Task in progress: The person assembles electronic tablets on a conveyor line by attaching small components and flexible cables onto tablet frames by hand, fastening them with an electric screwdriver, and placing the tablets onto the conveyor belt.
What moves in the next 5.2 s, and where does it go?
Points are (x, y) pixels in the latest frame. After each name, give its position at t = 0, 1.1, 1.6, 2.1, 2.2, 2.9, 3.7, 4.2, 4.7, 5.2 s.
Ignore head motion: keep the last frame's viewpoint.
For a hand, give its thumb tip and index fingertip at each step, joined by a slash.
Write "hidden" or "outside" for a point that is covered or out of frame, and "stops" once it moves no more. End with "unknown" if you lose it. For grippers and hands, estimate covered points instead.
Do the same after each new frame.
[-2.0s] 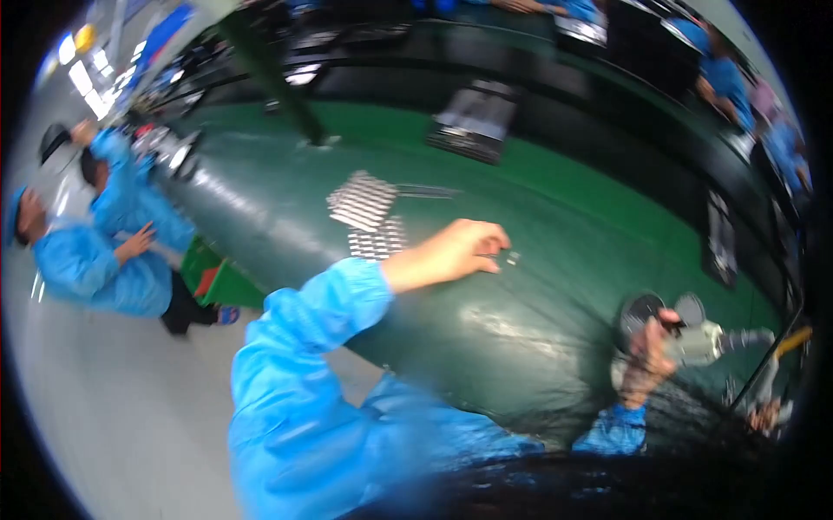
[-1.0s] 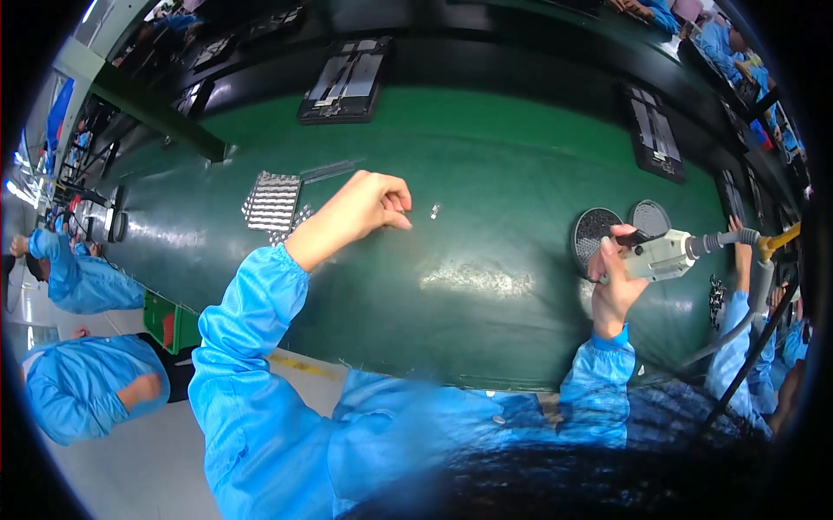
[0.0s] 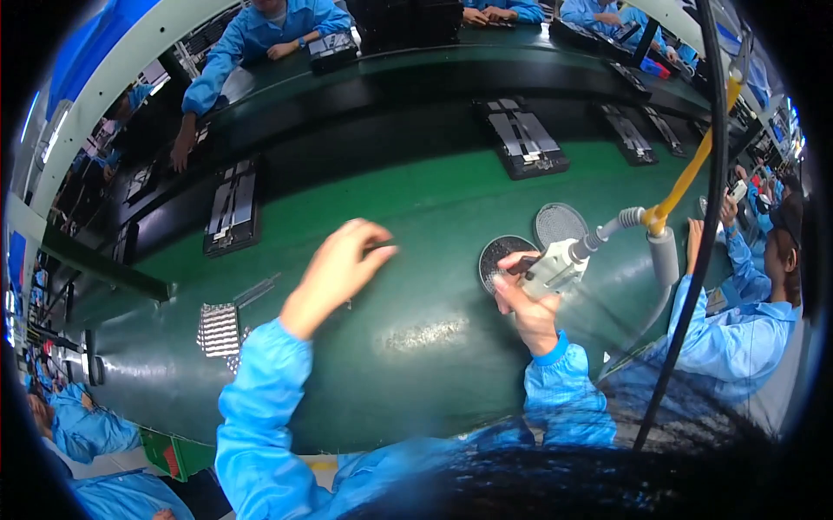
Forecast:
pale green electric screwdriver: (560, 265) (590, 244) (588, 252) (604, 249) (608, 247) (596, 243) (583, 241) (576, 265) (494, 292) (436, 305)
black tablet frame with silver panels: (523, 138) (479, 154) (428, 306) stops
tiny circuit board component: (349, 304) (349, 304) (349, 304) (354, 298) (353, 299) (364, 340) (374, 344) (409, 359) (410, 352) (413, 351)
left hand: (389, 252)/(383, 240) (460, 169)/(454, 160) (406, 384)/(392, 347) (352, 303)/(349, 289) (353, 306)/(347, 292) (367, 341)/(361, 329) (371, 346)/(366, 331) (394, 362)/(394, 353) (399, 363)/(392, 349) (400, 359)/(390, 345)
right hand: (496, 280)/(508, 262) (533, 258)/(539, 245) (532, 255)/(538, 239) (553, 246)/(562, 232) (555, 246)/(564, 231) (540, 243)/(546, 225) (524, 243)/(532, 234) (546, 265)/(535, 235) (450, 302)/(453, 271) (395, 315)/(397, 291)

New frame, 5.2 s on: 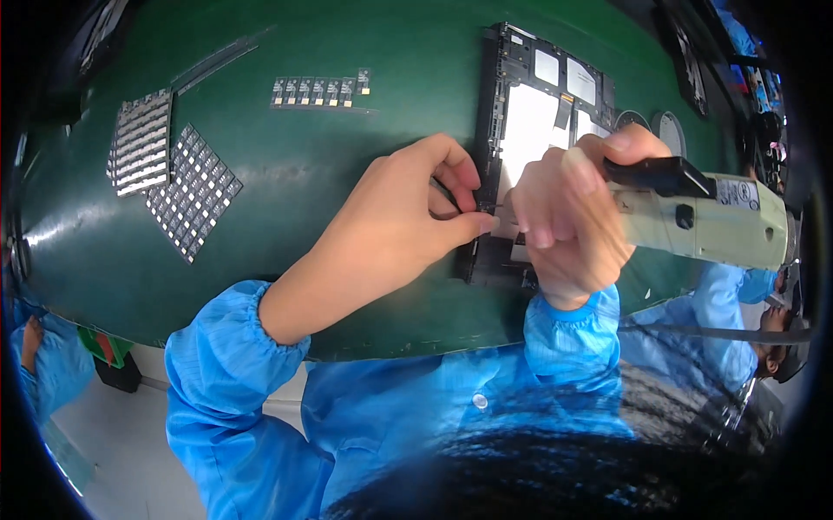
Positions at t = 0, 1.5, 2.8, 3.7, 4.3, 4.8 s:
pale green electric screwdriver: (696, 218) (740, 245) (723, 202) (686, 259) (673, 268) (578, 236)
left hand: (482, 226)/(465, 193) (467, 221)/(451, 190) (464, 228)/(451, 195) (481, 208)/(470, 190) (476, 206)/(469, 187) (463, 193)/(469, 173)
right hand: (566, 166)/(602, 130) (656, 169)/(673, 156) (671, 156)/(685, 153) (567, 218)/(614, 194) (520, 216)/(574, 198) (469, 231)/(484, 202)

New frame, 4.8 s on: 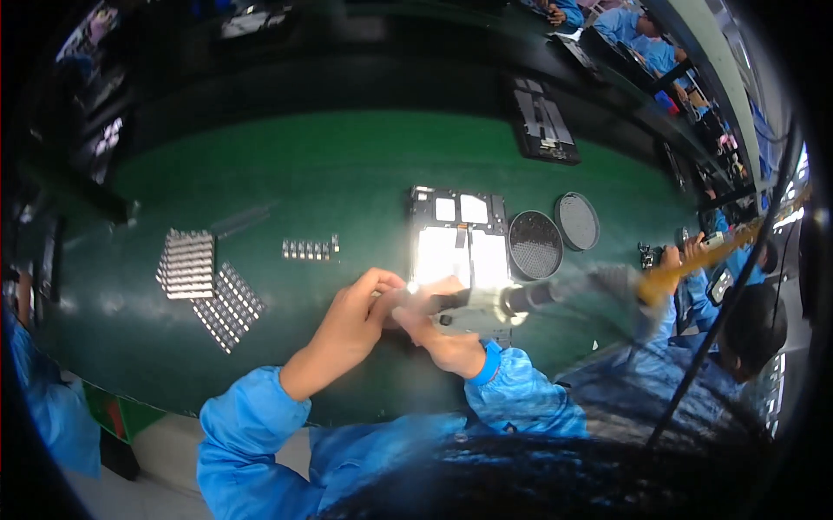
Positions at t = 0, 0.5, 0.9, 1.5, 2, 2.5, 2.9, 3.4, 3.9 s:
pale green electric screwdriver: (471, 309) (644, 238) (636, 233) (623, 214) (633, 214) (623, 229) (631, 230) (634, 230) (623, 243)
black tablet frame with silver panels: (458, 253) (444, 225) (421, 87) (375, 88) stops
black tablet frame with silver panels: (543, 120) (543, 120) (543, 120) (514, 108) (514, 117) (447, 274) stops
left hand: (399, 302)/(401, 289) (434, 303)/(436, 260) (412, 133)/(405, 101) (516, 152)/(494, 109) (509, 147)/(479, 129) (425, 361)/(394, 304) (342, 249)/(331, 220) (336, 244)/(320, 234) (325, 249)/(322, 242)
right hand: (399, 322)/(404, 302) (590, 236)/(588, 218) (589, 222)/(587, 214) (569, 219)/(565, 208) (581, 217)/(577, 209) (578, 222)/(582, 209) (590, 229)/(589, 215) stops

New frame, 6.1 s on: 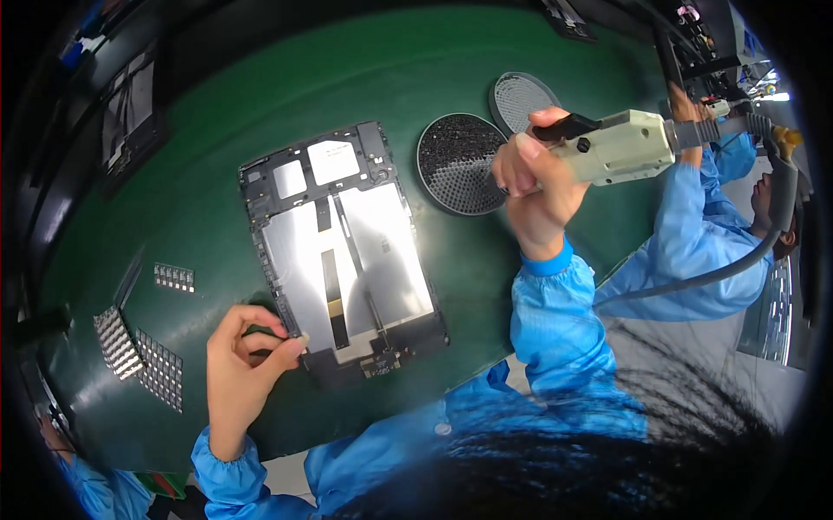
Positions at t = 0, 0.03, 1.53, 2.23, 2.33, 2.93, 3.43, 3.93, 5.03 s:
pale green electric screwdriver: (614, 148) (616, 148) hidden (336, 338) (323, 338) (349, 325) (364, 317) (621, 199) (595, 154)
left hand: (297, 345)/(277, 327) (296, 346)/(277, 329) (321, 330)/(302, 302) (315, 340)/(290, 313) (314, 339)/(291, 314) (315, 338)/(293, 314) (314, 342)/(292, 317) (315, 337)/(292, 313) (306, 348)/(282, 325)
right hand: (529, 139)/(533, 113) (527, 137)/(532, 112) (453, 148)/(423, 115) (288, 318)/(280, 282) (287, 322)/(275, 287) (293, 311)/(291, 279) (261, 335)/(275, 317) (496, 183)/(513, 149) (498, 144)/(516, 130)

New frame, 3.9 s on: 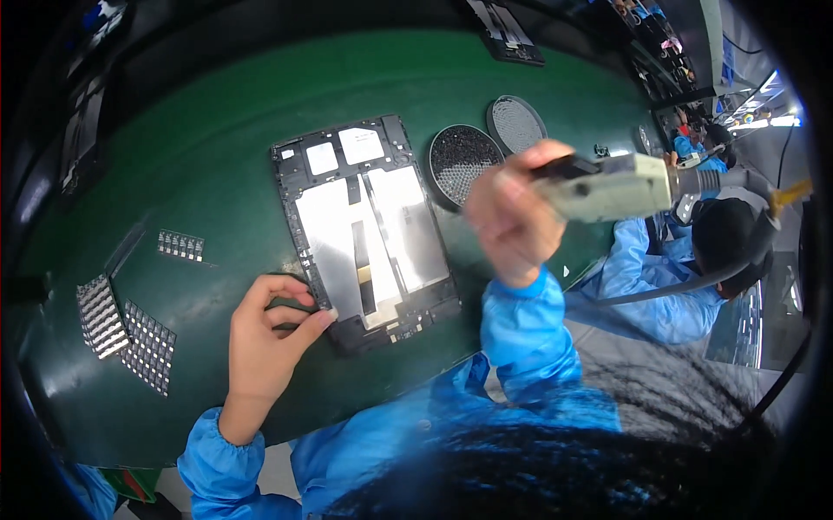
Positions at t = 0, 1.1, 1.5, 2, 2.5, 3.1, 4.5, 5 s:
pale green electric screwdriver: (609, 188) (585, 162) (624, 169) (536, 226) (452, 289) (442, 292) (391, 294) (389, 295)
left hand: (328, 318)/(305, 294) (317, 330)/(293, 306) (332, 315)/(316, 291) (326, 313)/(309, 293) (336, 322)/(329, 305) (329, 323)/(326, 305) (316, 305)/(295, 286) (314, 305)/(295, 290)
right hand: (516, 175)/(529, 150) (507, 151)/(522, 141) (561, 146)/(565, 117) (452, 238)/(470, 173) (393, 307)/(396, 248) (376, 302)/(378, 252) (334, 303)/(336, 269) (329, 307)/(340, 275)

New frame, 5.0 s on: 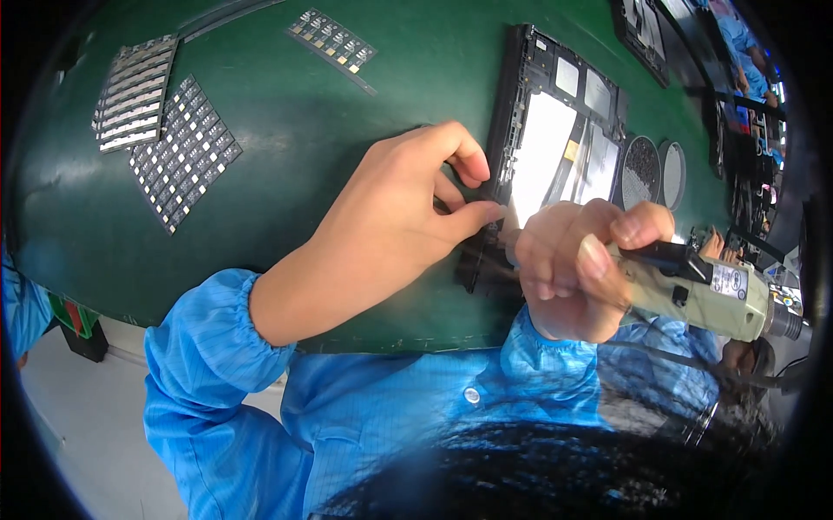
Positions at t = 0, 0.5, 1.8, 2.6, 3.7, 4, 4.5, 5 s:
pale green electric screwdriver: (696, 289) (695, 296) (755, 285) (731, 281) (729, 259) (725, 253) (721, 243) (749, 281)
black tablet frame with silver panels: (557, 156) (557, 156) (566, 173) outside stops
black tablet frame with silver panels: (642, 36) (642, 36) (642, 36) (642, 36) (629, 103) (598, 140) (587, 135) (587, 135)
short strip of small circuit boards: (331, 40) (331, 40) (331, 40) (331, 40) (331, 40) (331, 40) (331, 40) (395, 48)
left hand: (488, 213)/(476, 182) (491, 223)/(483, 189) (487, 295)/(529, 232) outside (553, 120)/(508, 58) (504, 214)/(476, 130) (371, 64)/(383, 11) (436, 72)/(429, 47)
right hand: (583, 244)/(625, 224) (577, 245)/(626, 229) (739, 263)/(750, 240) (715, 246)/(722, 234) (704, 215)/(713, 209) (697, 209)/(705, 209) (698, 205)/(703, 194) (725, 234)/(736, 216)

